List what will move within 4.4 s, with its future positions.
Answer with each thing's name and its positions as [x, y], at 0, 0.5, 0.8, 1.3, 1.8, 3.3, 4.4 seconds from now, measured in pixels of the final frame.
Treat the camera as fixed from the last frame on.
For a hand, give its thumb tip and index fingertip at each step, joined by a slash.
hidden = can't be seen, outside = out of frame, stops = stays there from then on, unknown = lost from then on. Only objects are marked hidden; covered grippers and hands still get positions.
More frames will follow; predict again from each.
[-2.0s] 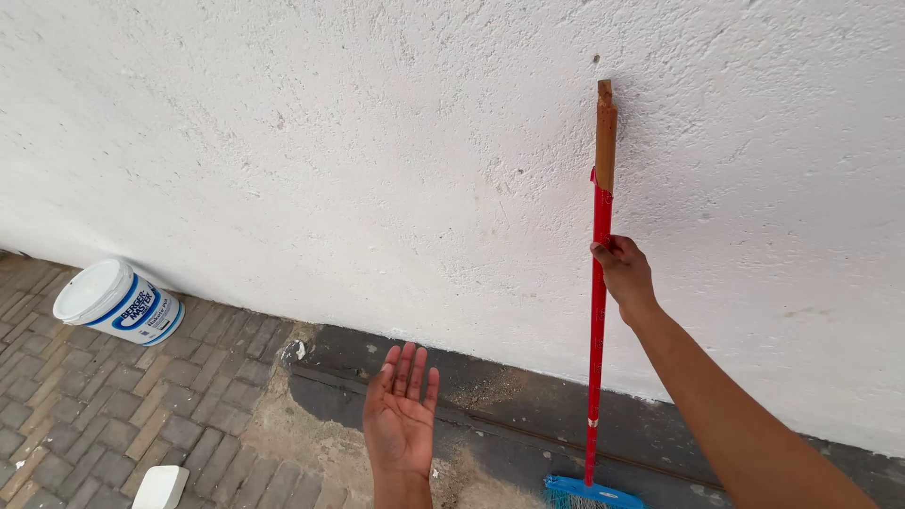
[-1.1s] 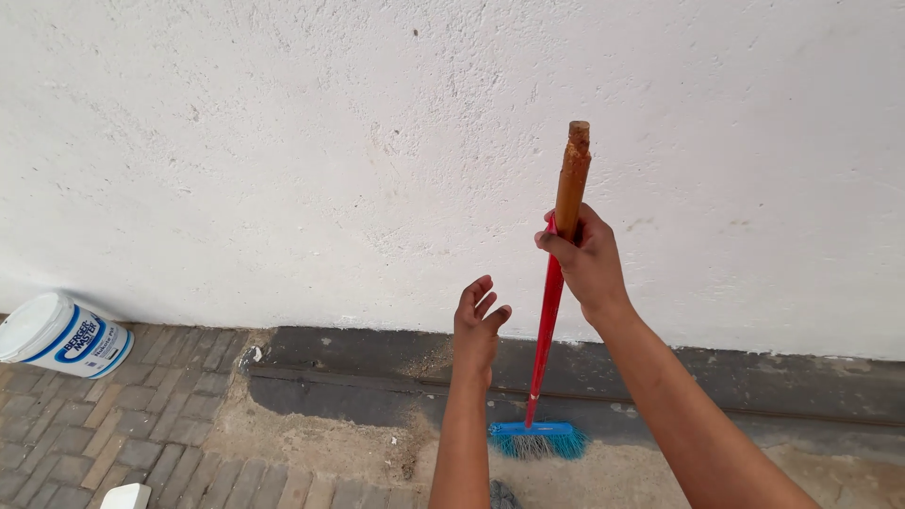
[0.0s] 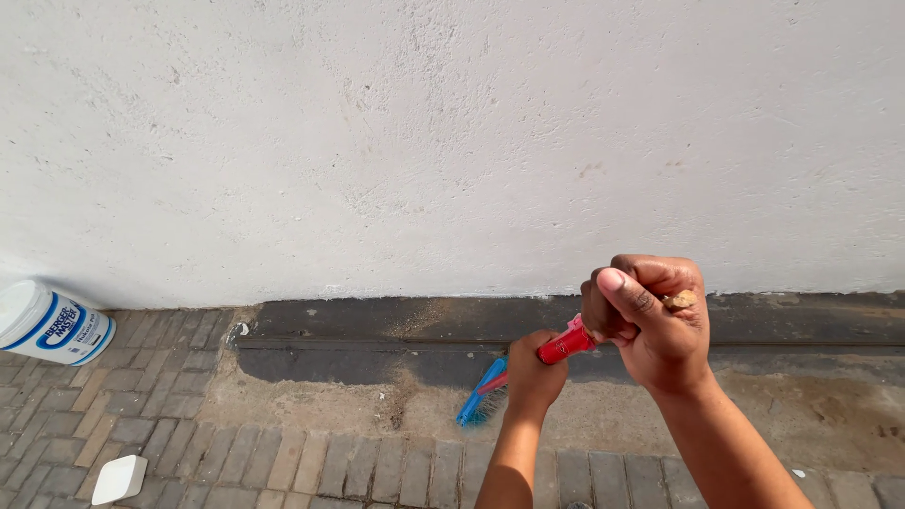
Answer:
red-handled broom with blue head: [502, 379] [408, 426] [433, 418] [423, 389] [416, 369] [431, 345] [375, 368]
left hand: [559, 347]/[566, 340] [466, 396]/[468, 388] [507, 394]/[517, 382] [487, 381]/[494, 361] [461, 368]/[460, 361] [494, 343]/[499, 328] [438, 372]/[442, 365]
right hand: [613, 273]/[637, 323] [555, 419]/[581, 435] [565, 383]/[601, 420] [585, 338]/[605, 367] [543, 344]/[560, 362] [557, 288]/[572, 316] [481, 369]/[498, 381]

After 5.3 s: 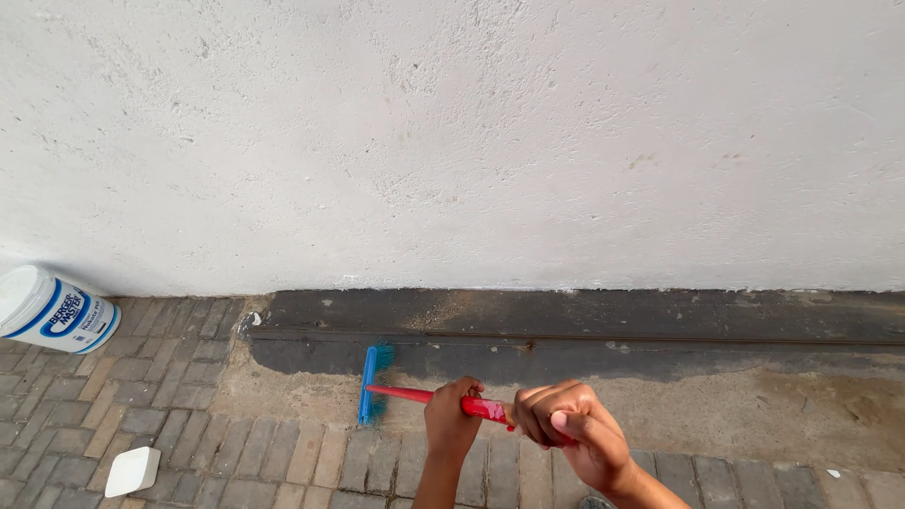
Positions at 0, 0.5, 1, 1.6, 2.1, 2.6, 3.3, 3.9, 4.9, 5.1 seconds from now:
red-handled broom with blue head: [421, 396] [443, 387] [455, 377] [412, 386] [369, 392] [380, 388] [414, 375] [452, 385] [416, 382] [430, 379]
left hand: [474, 397]/[475, 390] [503, 380]/[508, 374] [521, 367]/[528, 355] [482, 382]/[490, 372] [427, 396]/[431, 386] [447, 386]/[447, 382] [470, 376]/[475, 369] [517, 385]/[518, 379] [463, 399]/[470, 393] [490, 400]/[494, 393]
right hand: [554, 423]/[574, 435] [609, 377]/[620, 401] [699, 321]/[708, 358] [619, 344]/[632, 374] [485, 394]/[502, 419] [491, 374]/[510, 403] [540, 355]/[560, 381] [647, 353]/[658, 374] [558, 393]/[572, 412] [626, 393]/[642, 418]

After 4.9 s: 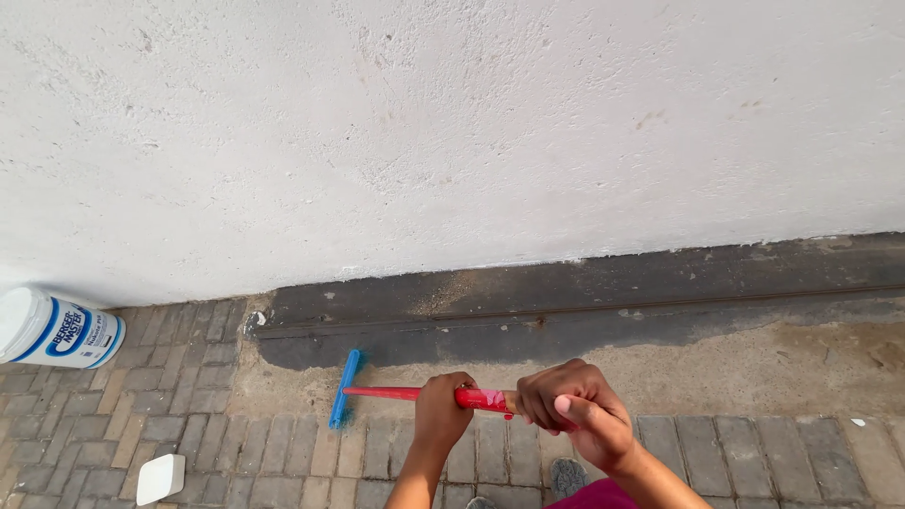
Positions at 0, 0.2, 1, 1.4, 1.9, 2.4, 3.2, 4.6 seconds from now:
red-handled broom with blue head: [410, 393] [422, 395] [388, 398] [365, 395] [329, 403] [317, 423] [287, 428] [283, 399]
left hand: [464, 398]/[471, 391] [492, 400]/[495, 393] [467, 411]/[467, 405] [449, 403]/[450, 396] [396, 411]/[398, 404] [390, 437]/[391, 429] [371, 427]/[374, 417] [376, 406]/[377, 399]
right hand: [565, 406]/[582, 422] [647, 419]/[665, 438] [509, 462]/[545, 468] [495, 477]/[529, 478] [401, 461]/[402, 463] [375, 470]/[416, 469] [370, 474]/[407, 481] [365, 419]/[409, 428]

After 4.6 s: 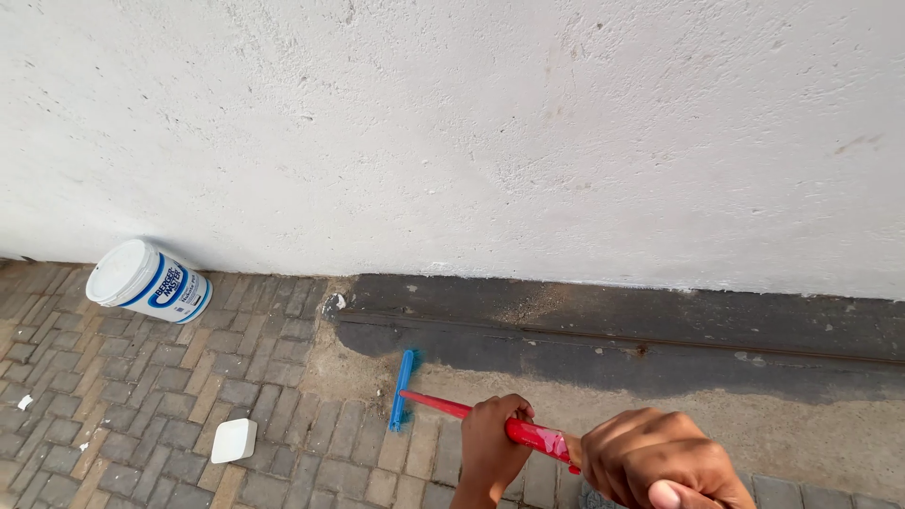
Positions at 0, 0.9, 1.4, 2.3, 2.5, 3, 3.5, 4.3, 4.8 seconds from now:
red-handled broom with blue head: [458, 410] [442, 427] [414, 428] [394, 414] [425, 403] [379, 401] [425, 402] [377, 397] [359, 404]
left hand: [525, 426]/[526, 418] [508, 434]/[516, 425] [487, 441]/[500, 420] [478, 419]/[485, 409] [519, 421]/[518, 418] [443, 410]/[445, 403] [513, 413]/[521, 403] [461, 413]/[466, 403] [422, 413]/[424, 409]
right hand: [644, 472]/[670, 484] [604, 470]/[628, 489] [580, 486]/outside [559, 465]/[589, 487] [641, 504]/outside [455, 471]/[465, 462] [633, 427]/[651, 465] [534, 449]/[558, 467] [432, 442]/[430, 444]

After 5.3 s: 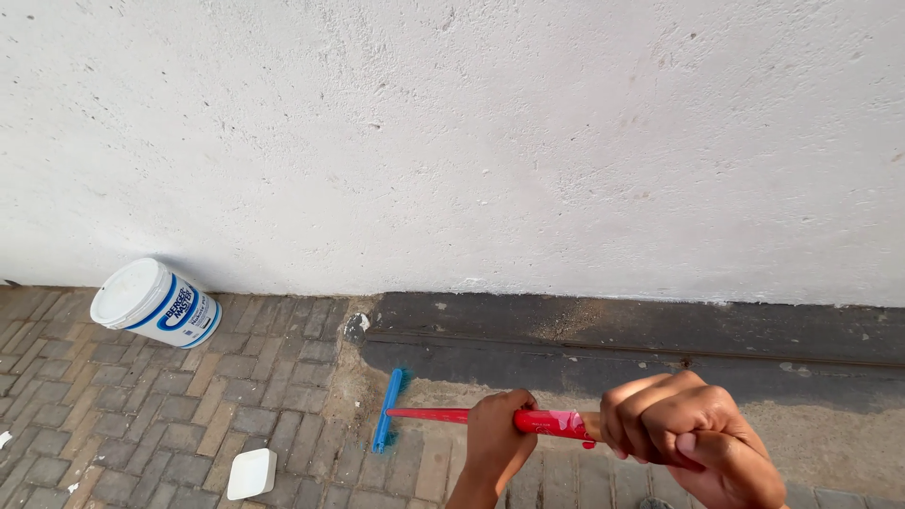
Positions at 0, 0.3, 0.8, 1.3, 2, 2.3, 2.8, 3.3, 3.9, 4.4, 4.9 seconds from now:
red-handled broom with blue head: [461, 416] [465, 426] [437, 374] [425, 387] [392, 409] [350, 405] [377, 427] [362, 424] [329, 425] [367, 419] [319, 399]
left hand: [524, 424]/[528, 414] [533, 441]/[533, 435] [494, 391]/[496, 382] [476, 405]/[473, 401] [465, 425]/[467, 415] [409, 426]/[411, 420] [447, 441]/[447, 438] [437, 443]/[437, 433] [387, 437]/[389, 431] [444, 439]/[447, 429] [379, 413]/[382, 405]
right hand: [693, 450]/[704, 454] [647, 468]/[656, 472] [603, 376]/[617, 380] [527, 405]/[545, 416] [530, 420]/[549, 418] [443, 458]/[445, 449] [488, 492]/[510, 482] [515, 502]/[523, 503] [402, 468]/[403, 467] [492, 471]/[514, 473] [403, 457]/[412, 450]

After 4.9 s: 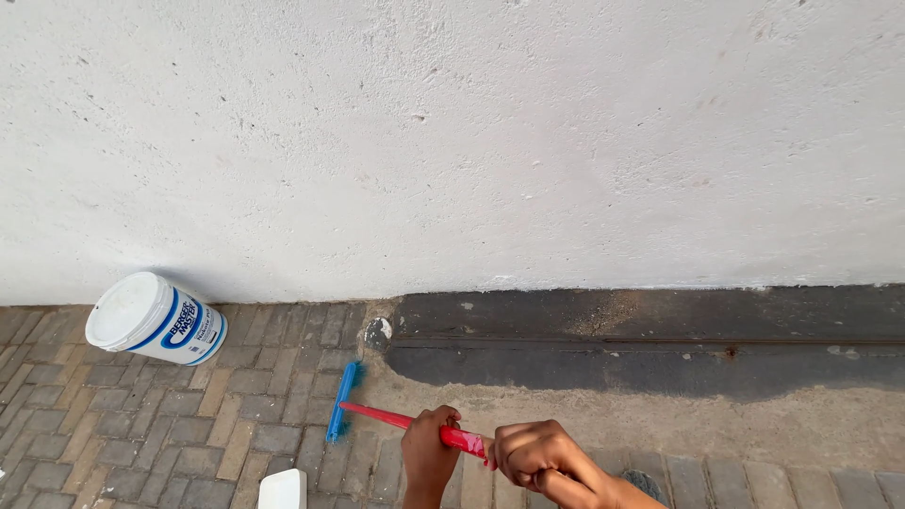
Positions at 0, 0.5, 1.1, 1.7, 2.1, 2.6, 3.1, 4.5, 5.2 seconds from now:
red-handled broom with blue head: [402, 421] [421, 442] [420, 423] [391, 413] [393, 414] [432, 403] [580, 388] outside outside
left hand: [452, 428]/[454, 420] [484, 445]/[483, 436] [484, 433]/[486, 424] [451, 420]/[452, 409] [446, 422]/[448, 413] [485, 392]/[487, 382] [591, 376]/[585, 372] [851, 239]/[848, 242] outside
right hand: [542, 486]/[546, 476] [563, 465]/[566, 469] [585, 468]/[594, 465] [532, 469]/[538, 470] [498, 449]/[509, 452] [615, 383]/[626, 391] outside outside outside

